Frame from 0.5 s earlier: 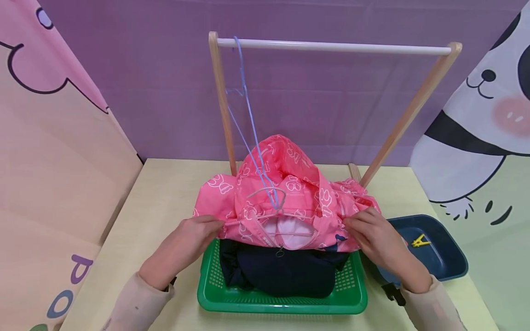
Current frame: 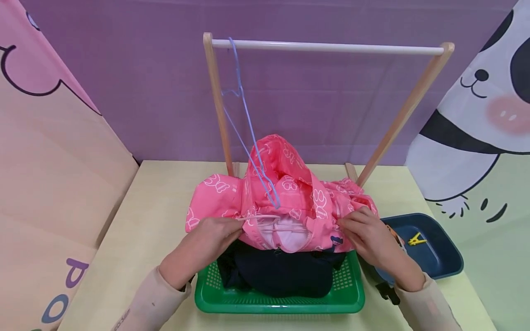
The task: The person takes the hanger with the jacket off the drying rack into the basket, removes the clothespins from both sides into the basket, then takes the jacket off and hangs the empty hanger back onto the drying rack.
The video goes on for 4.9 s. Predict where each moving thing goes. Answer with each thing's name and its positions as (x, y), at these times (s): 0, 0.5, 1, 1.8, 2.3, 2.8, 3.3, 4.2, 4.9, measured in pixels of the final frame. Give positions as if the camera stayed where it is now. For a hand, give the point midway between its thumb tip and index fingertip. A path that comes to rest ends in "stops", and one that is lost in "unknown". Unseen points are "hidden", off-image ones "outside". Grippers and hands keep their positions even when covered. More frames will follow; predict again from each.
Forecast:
pink wire hanger: (277, 223) (277, 223) (277, 223) (277, 223) (277, 223) (277, 223) (277, 223) (271, 221) (338, 209)
left hand: (241, 231) (234, 226) (216, 223) (214, 225) (209, 226) (206, 223) (213, 225) (228, 229) (223, 233)
right hand: (329, 230) (337, 231) (370, 224) (351, 230) (356, 229) (354, 233) (355, 212) (281, 232) (347, 203)

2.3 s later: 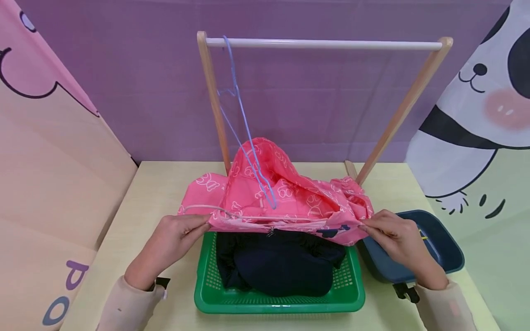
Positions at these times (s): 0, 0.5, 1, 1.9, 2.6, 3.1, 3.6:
pink wire hanger: (269, 220) (269, 220) (269, 220) (263, 218) (324, 206) (387, 173) hidden
left hand: (207, 224) (203, 221) (210, 222) (225, 226) (220, 231) (220, 232) unknown
right hand: (351, 226) (350, 230) (347, 209) (275, 229) (339, 200) (402, 161) unknown

